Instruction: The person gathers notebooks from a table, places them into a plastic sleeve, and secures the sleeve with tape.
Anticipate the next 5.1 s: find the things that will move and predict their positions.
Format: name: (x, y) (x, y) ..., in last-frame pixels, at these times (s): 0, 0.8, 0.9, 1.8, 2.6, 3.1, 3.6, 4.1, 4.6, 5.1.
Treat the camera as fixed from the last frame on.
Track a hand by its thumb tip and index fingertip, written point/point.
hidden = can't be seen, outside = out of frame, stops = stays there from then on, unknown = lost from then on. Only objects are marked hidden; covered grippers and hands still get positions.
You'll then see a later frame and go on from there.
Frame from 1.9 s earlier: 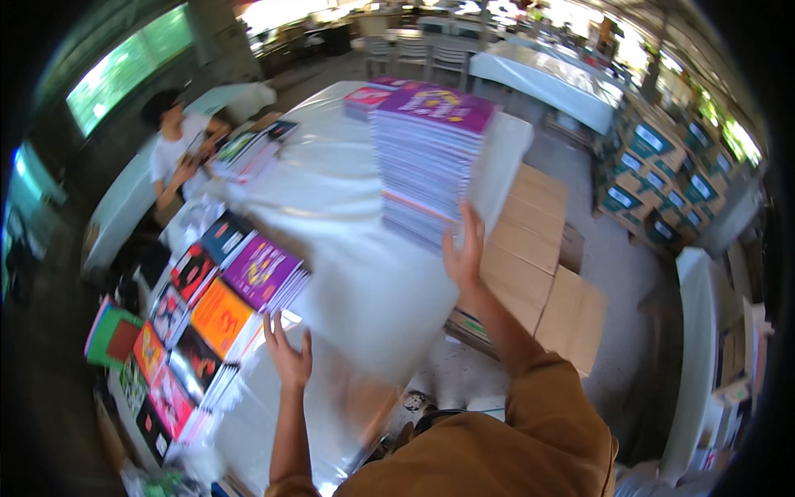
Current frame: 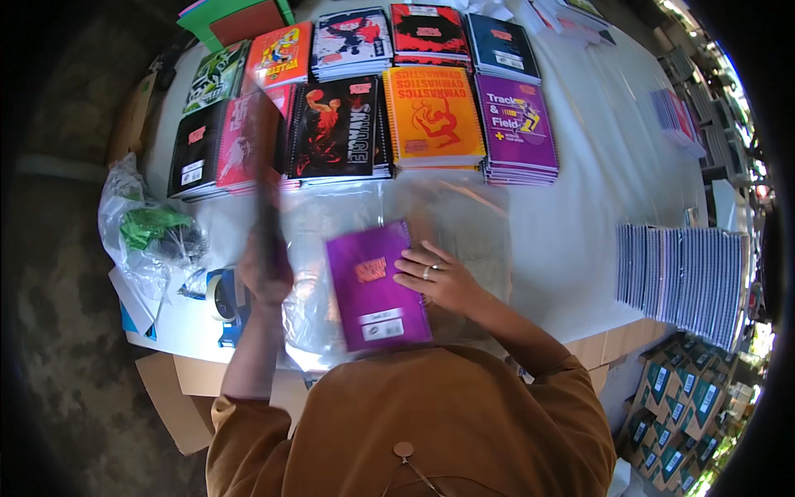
purple Track & Field notebook: (376, 286) (397, 333) stops
black Savage basketball notebook: (267, 186) (324, 254) (324, 254) (324, 254) (324, 254) (324, 254) (324, 254) (324, 254) hidden hidden
orange gymnastics notebook: (434, 114) (436, 146) (397, 236) (410, 268) (410, 268) (410, 268) (410, 268) (410, 268) (410, 268) hidden
pink notebook: (242, 137) (193, 213) (285, 228) (342, 287) (342, 287) (342, 287) (342, 287) (342, 287) (342, 287) hidden
black Active Pulse notebook: (196, 149) hidden hidden (324, 256) (366, 269) stops
green soccer notebook: (217, 75) (217, 75) (217, 75) (217, 75) (216, 80) (295, 60) (274, 63) (234, 120) (363, 287) (110, 271)
orange volleyball notebook: (280, 55) (280, 55) (280, 55) (280, 55) (280, 55) (280, 55) (244, 48) (267, 108) (294, 173) (323, 233)
white and navy karate notebook: (352, 39) (352, 39) (352, 39) (352, 39) (345, 44) (379, 44) (397, 6) (672, 347) (616, 466) (386, 297)
red baseball notebook: (429, 31) (429, 31) (429, 31) (429, 31) (429, 31) (424, 18) outside (667, 266) (528, 444) hidden
left hand: (274, 244)/(271, 229) (177, 296)/(176, 280) (285, 321)/(281, 301) (318, 310)/(326, 282) (210, 100)/(178, 93) (268, 71)/(248, 80) (257, 67)/(241, 67) (169, 157)/(158, 142) (346, 234)/(356, 227) (137, 348)/(126, 328)
right hand: (423, 285)/(411, 285) (461, 181)/(468, 157) (422, 252)/(426, 231) (420, 282)/(422, 264) (353, 57)/(393, 27) (405, 40)/(427, 36) (436, 7)/(445, 8) (657, 258)/(654, 236) (540, 391)/(524, 382) (356, 287)/(354, 273)

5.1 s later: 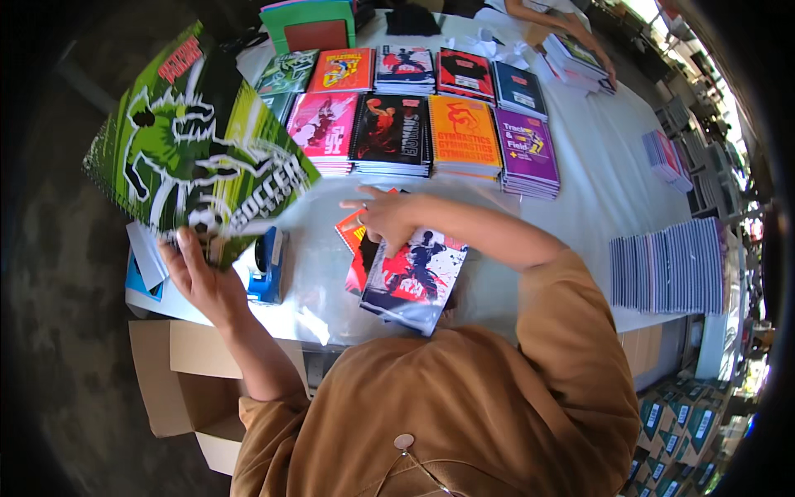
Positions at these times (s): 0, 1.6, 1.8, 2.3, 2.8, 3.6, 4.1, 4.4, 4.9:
green soccer notebook: (199, 149) (372, 216) (372, 216) hidden hidden hidden hidden hidden hidden
white and navy karate notebook: (415, 276) (401, 262) (401, 257) (423, 250) (434, 251) hidden hidden hidden hidden
teal Active Pulse notebook: (518, 87) (524, 90) (524, 62) (381, 244) (387, 248) hidden hidden hidden (408, 270)
left hand: (183, 238)/(172, 223) (407, 283)/(406, 276) (393, 257)/(389, 234) (368, 244)/(335, 233) (369, 243)/(365, 239) (385, 327)/(354, 237) (390, 335)/(372, 276) (399, 342)/(378, 290) (393, 301)/(386, 286)
right hand: (396, 254)/(395, 243) (541, 111)/(550, 114) (534, 81)/(539, 77) (452, 229)/(463, 217) (423, 233)/(417, 231) (441, 331)/(473, 269) (445, 345)/(468, 273) (443, 348)/(462, 281) (429, 308)/(443, 282)

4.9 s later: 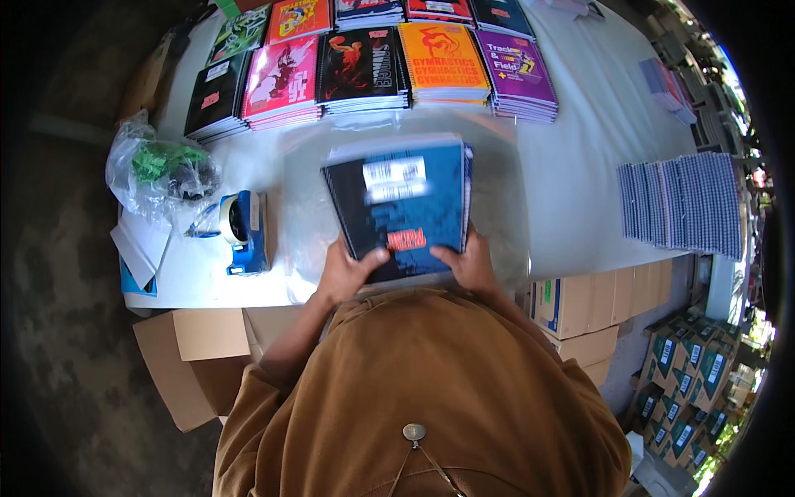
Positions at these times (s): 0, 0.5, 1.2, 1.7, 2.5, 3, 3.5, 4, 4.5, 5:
left hand: (386, 248)/(377, 231) (389, 218)/(371, 228) (368, 186)/(362, 165) (316, 210)/(292, 198) (360, 284)/(368, 288) (371, 276)/(395, 296) (299, 266)/(304, 265) (317, 231)/(314, 226) (316, 209)/(316, 213) (414, 212)/(409, 206)
right hand: (428, 250)/(440, 220) (430, 216)/(435, 228) (442, 190)/(453, 168) (494, 210)/(502, 198) (493, 265)/(486, 272) (522, 251)/(528, 266) (518, 265)/(513, 268) (508, 188)/(524, 179) (495, 207)/(504, 210) (424, 210)/(420, 214)

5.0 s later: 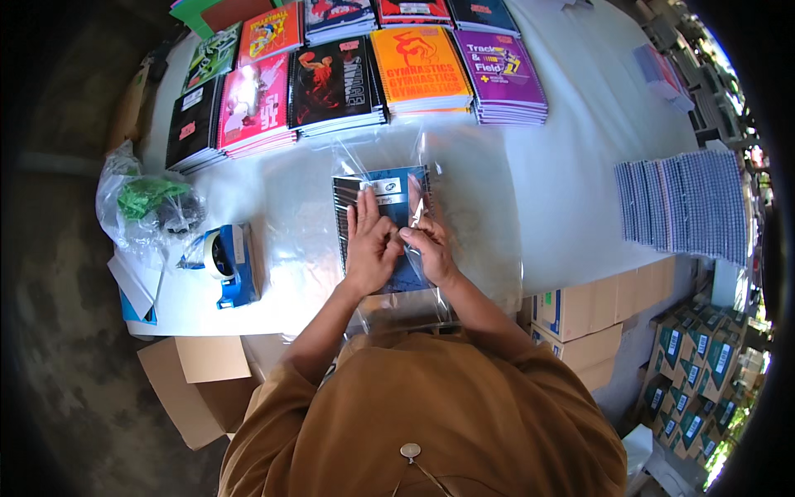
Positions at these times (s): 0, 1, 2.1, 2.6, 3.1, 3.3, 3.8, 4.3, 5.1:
teal Active Pulse notebook: (386, 230) (386, 230) (386, 230) (386, 230) (386, 230) (386, 230) (386, 230) (386, 230) (356, 197)
clear plastic sleeve: (386, 230) (378, 227) (388, 230) (387, 229) (387, 231) (385, 231) (389, 231) (380, 229) (355, 205)
left hand: (396, 236)/(391, 230) (348, 159)/(355, 149) (394, 286)/(369, 226) (402, 300)/(410, 290) (223, 283)/(233, 282) (218, 297)/(233, 286) (270, 231)/(279, 239) (329, 210)/(313, 194) (331, 223)/(315, 203)
right hand: (405, 234)/(402, 238) (374, 235)/(385, 237) (381, 235)/(389, 239) (391, 244)/(381, 249) (388, 242)/(377, 195) (388, 241)/(377, 190) (384, 241)/(380, 171) (386, 203)/(430, 143) (396, 171)/(412, 143)

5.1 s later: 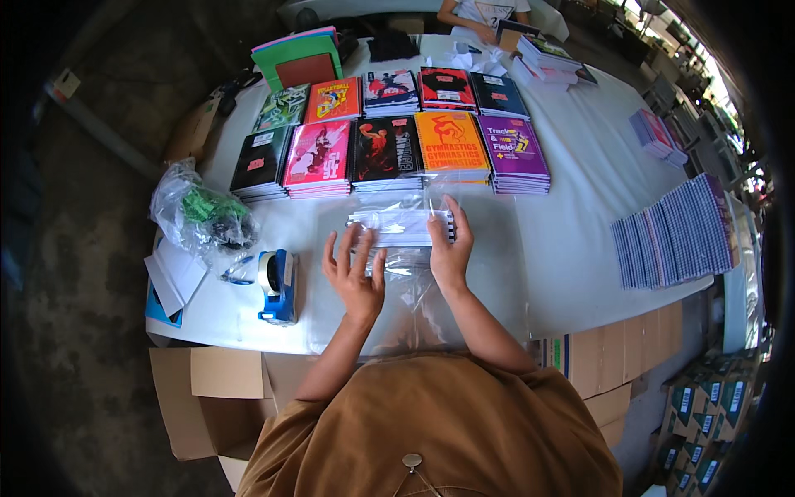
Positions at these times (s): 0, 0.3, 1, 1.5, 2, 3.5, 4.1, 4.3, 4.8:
teal Active Pulse notebook: (400, 232) (400, 231) (407, 231) (399, 232) (398, 236) (367, 236) (410, 258) (410, 258) (408, 222)
clear plastic sleeve: (400, 236) (399, 232) (405, 233) (397, 234) (401, 242) (366, 239) (407, 245) (409, 246) (404, 223)
left hand: (379, 250)/(369, 233) (420, 259)/(396, 224) (375, 185)/(356, 149) (396, 245)/(405, 235) (263, 297)/(267, 301) (410, 287)/(432, 287) (336, 192)/(333, 212) (271, 221)/(281, 203) (380, 235)/(342, 213)
right hand: (430, 217)/(443, 199) (433, 214)/(446, 198) (403, 260)/(394, 232) (411, 248)/(410, 225) (417, 251)/(414, 253) (384, 245)/(392, 194) (444, 165)/(440, 178) (534, 183)/(510, 147) (414, 233)/(437, 190)

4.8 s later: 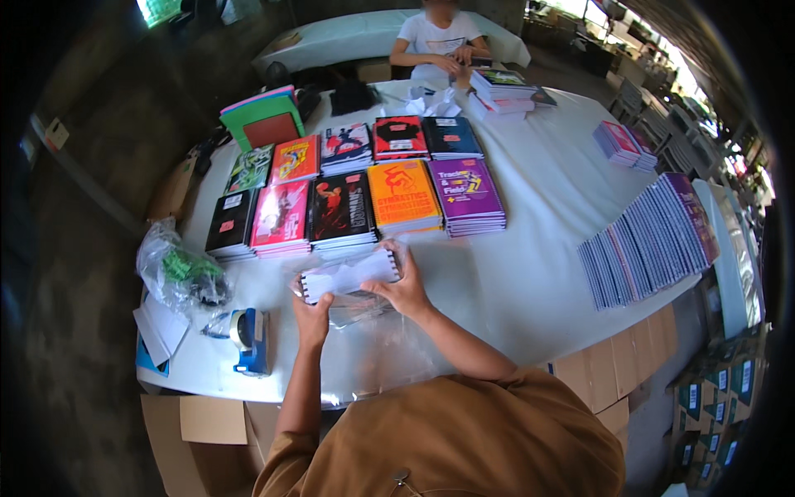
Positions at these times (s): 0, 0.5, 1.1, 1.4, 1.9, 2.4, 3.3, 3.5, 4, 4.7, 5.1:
purple Track & Field notebook: hidden hidden hidden hidden hidden hidden hidden hidden hidden (730, 181) (708, 200)
teal Active Pulse notebook: (352, 280) (350, 280) (347, 281) (354, 282) (347, 280) (348, 288) (351, 287) (347, 289) (346, 302) hidden hidden
clear plastic sleeve: (352, 280) (351, 280) (348, 282) (354, 284) (349, 280) (352, 287) (356, 285) (352, 290) (345, 302) (723, 194) (704, 208)
left hand: (329, 293)/(299, 272) (326, 303)/(319, 289) (368, 313)/(326, 265) (315, 261)/(285, 229) (348, 293)/(354, 282) (226, 352)/(224, 341) (283, 315)/(301, 324) (356, 305)/(361, 327) (342, 335)/(321, 312) (687, 177)/(712, 162) (673, 198)/(690, 182)
right hand: (359, 289)/(381, 246) (367, 259)/(393, 237) (350, 312)/(357, 272) (357, 303)/(343, 278) (366, 293)/(364, 282) (360, 302)/(357, 304) (368, 293)/(372, 300) (365, 298)/(353, 289) (345, 327)/(330, 293) (727, 247)/(739, 223) (701, 258)/(717, 234)

